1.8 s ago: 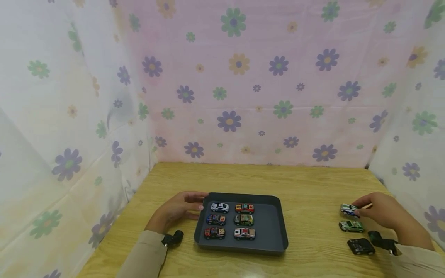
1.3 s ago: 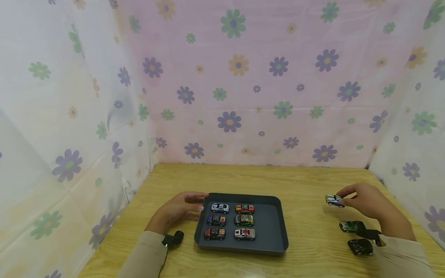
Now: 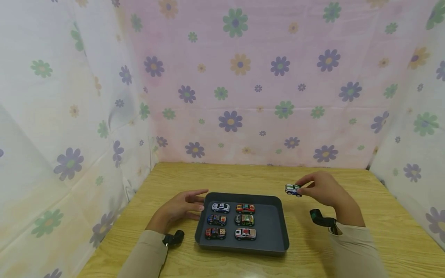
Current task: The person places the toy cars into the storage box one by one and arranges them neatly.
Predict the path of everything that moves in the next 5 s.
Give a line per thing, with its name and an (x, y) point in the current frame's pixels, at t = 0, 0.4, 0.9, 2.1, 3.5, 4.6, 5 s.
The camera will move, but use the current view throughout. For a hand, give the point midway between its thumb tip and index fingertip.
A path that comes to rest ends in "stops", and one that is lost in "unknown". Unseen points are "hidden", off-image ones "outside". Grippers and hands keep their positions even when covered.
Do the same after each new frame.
white, green and blue toy car: (293, 190) (282, 191) (273, 197) (267, 210) stops
right hand: (291, 189) (281, 190) (270, 195) (264, 208) (273, 196) (339, 215) (345, 220)

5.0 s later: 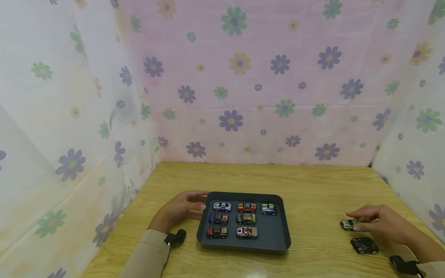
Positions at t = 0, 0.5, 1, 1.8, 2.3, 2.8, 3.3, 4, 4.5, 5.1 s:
green and white toy car: (352, 225) (352, 225) (349, 217) (321, 202) (302, 196) (285, 195) (275, 200) (270, 210) (270, 216) (271, 220)
right hand: (347, 219) (348, 223) (346, 214) (317, 201) (298, 195) (281, 195) (271, 201) (266, 209) (265, 215) (265, 218)

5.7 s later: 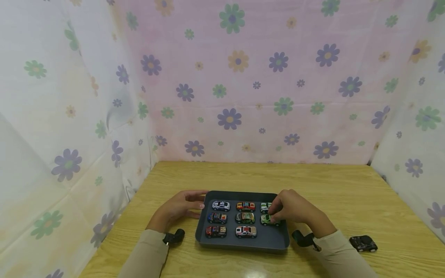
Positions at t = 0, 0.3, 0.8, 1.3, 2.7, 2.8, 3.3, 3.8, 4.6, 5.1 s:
black toy car: (363, 243) (363, 243) (363, 243) (363, 243) (362, 244) (362, 244) (358, 241) (348, 232) (325, 215) (316, 209)
right hand: (264, 218) (265, 215) (279, 210) (316, 218) unknown

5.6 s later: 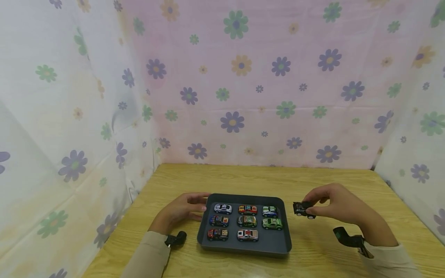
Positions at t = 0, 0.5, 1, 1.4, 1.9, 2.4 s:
black toy car: (304, 209) (294, 213) (282, 217) (276, 225) (274, 233) (274, 234)
right hand: (300, 207) (289, 211) (278, 215) (271, 224) (268, 231) (267, 232)

